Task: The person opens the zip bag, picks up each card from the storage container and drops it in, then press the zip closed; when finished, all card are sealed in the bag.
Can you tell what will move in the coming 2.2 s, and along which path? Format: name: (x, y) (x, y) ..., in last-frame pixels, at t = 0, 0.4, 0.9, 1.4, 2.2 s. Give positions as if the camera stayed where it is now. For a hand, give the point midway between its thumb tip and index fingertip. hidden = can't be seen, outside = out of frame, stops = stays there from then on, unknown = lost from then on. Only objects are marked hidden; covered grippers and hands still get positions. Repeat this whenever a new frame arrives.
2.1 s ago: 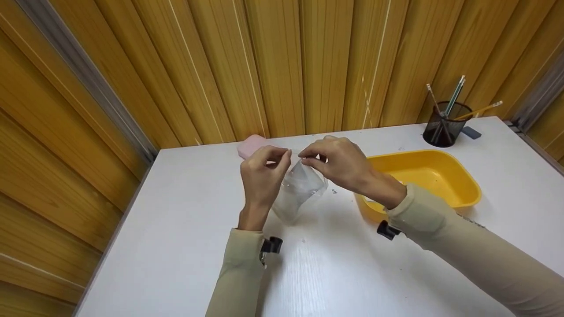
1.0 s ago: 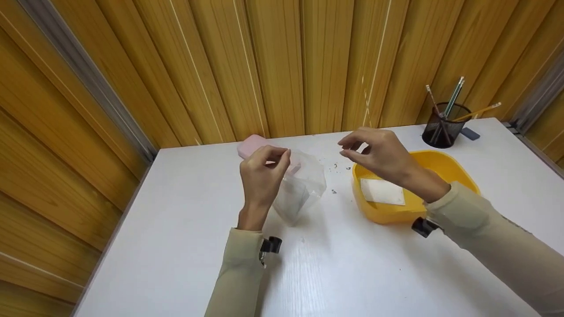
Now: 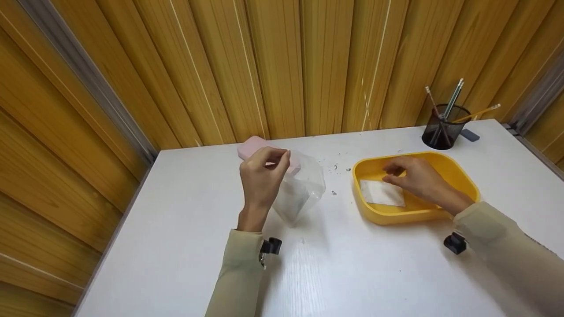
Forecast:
white card: (382, 193) (382, 193) (383, 193) (384, 187) (379, 160)
right hand: (387, 178) (393, 186) (397, 192) (402, 182) (398, 147)

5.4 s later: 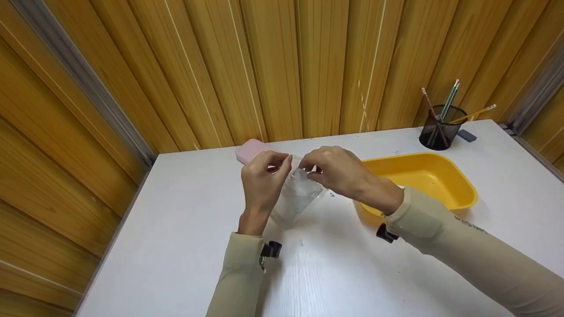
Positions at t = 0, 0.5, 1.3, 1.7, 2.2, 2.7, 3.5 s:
white card: (383, 196) (383, 196) (383, 196) (383, 196) (385, 194) (385, 193) (376, 160)
right hand: (308, 176) (315, 164) (372, 164) (392, 177) (403, 194) (408, 193) (401, 151)

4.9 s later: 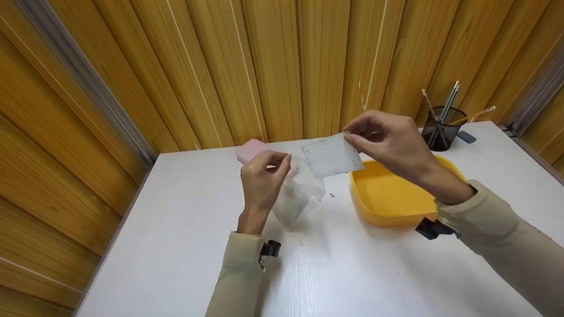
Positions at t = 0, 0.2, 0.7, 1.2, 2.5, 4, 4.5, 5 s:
clear plastic zip bag: (298, 192) (298, 193) (297, 193) (298, 193) (297, 187) (318, 181) (324, 180) (322, 189)
white card: (332, 156) (325, 164) (312, 177) (305, 185) hidden hidden hidden hidden
left hand: (292, 160) (292, 160) (293, 160) (294, 160) (283, 156) (298, 160) (299, 162) (315, 164)
right hand: (352, 139) (341, 147) (320, 161) (311, 167) (315, 168) (349, 159) (353, 156) (338, 169)

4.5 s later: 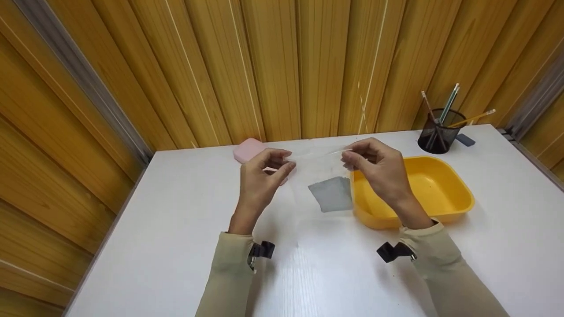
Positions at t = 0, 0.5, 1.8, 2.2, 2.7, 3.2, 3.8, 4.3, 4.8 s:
clear plastic zip bag: (321, 180) (318, 190) (317, 204) (322, 204) (325, 203) (325, 200) (319, 208) stops
left hand: (295, 162) (312, 164) (322, 174) (322, 173) (327, 169) (324, 170) (321, 177) (311, 182) (300, 186)
right hand: (351, 157) (335, 170) (328, 176) (331, 173) (332, 168) (334, 167) (329, 180) (339, 180) (346, 181)

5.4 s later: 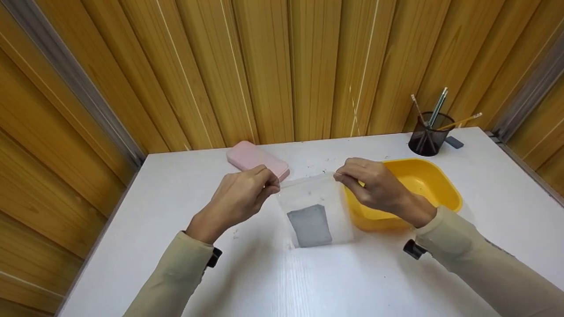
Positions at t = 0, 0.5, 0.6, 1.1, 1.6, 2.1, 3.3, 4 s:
clear plastic zip bag: (315, 210) (305, 192) (306, 191) (301, 192) (290, 188) (290, 197) (293, 217) (294, 218)
left hand: (281, 191) (272, 181) (271, 179) (280, 191) (270, 187) (270, 197) (272, 213) (272, 214)
right hand: (342, 183) (331, 177) (329, 174) (327, 166) (316, 180) (313, 191) (319, 205) (319, 211)

